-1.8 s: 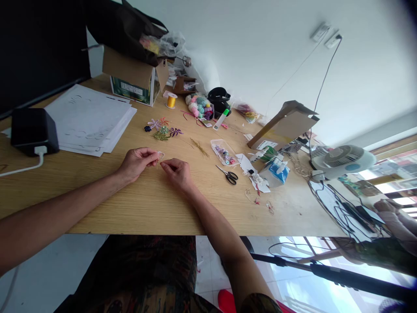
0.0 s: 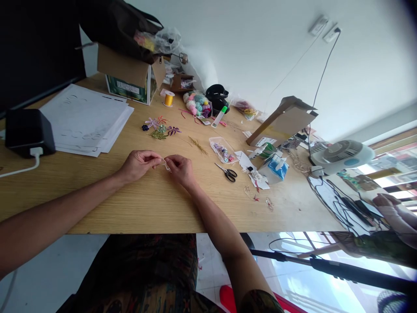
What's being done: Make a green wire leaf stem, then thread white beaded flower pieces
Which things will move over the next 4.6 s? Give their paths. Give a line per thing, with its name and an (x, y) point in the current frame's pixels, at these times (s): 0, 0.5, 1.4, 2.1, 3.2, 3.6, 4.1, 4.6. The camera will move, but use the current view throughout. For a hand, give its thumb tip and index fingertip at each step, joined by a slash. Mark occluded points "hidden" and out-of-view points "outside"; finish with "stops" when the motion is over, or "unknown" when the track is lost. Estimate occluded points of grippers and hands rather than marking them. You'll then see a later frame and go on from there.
white beaded wire flower piece: (167, 164) (157, 154) (158, 153) (162, 158) (159, 154) (161, 162) (164, 160) (166, 162)
left hand: (164, 161)/(162, 162) (159, 155)/(156, 157) (159, 153)/(156, 157) (162, 158)/(160, 160) (159, 153)/(157, 156) (161, 162)/(160, 165) (163, 157)/(160, 158) (162, 157)/(160, 156)
right hand: (165, 159)/(162, 162) (157, 166)/(154, 168) (156, 166)/(154, 168) (161, 162)/(158, 165) (159, 163)/(156, 166) (162, 161)/(159, 163) (162, 155)/(161, 160) (163, 153)/(164, 161)

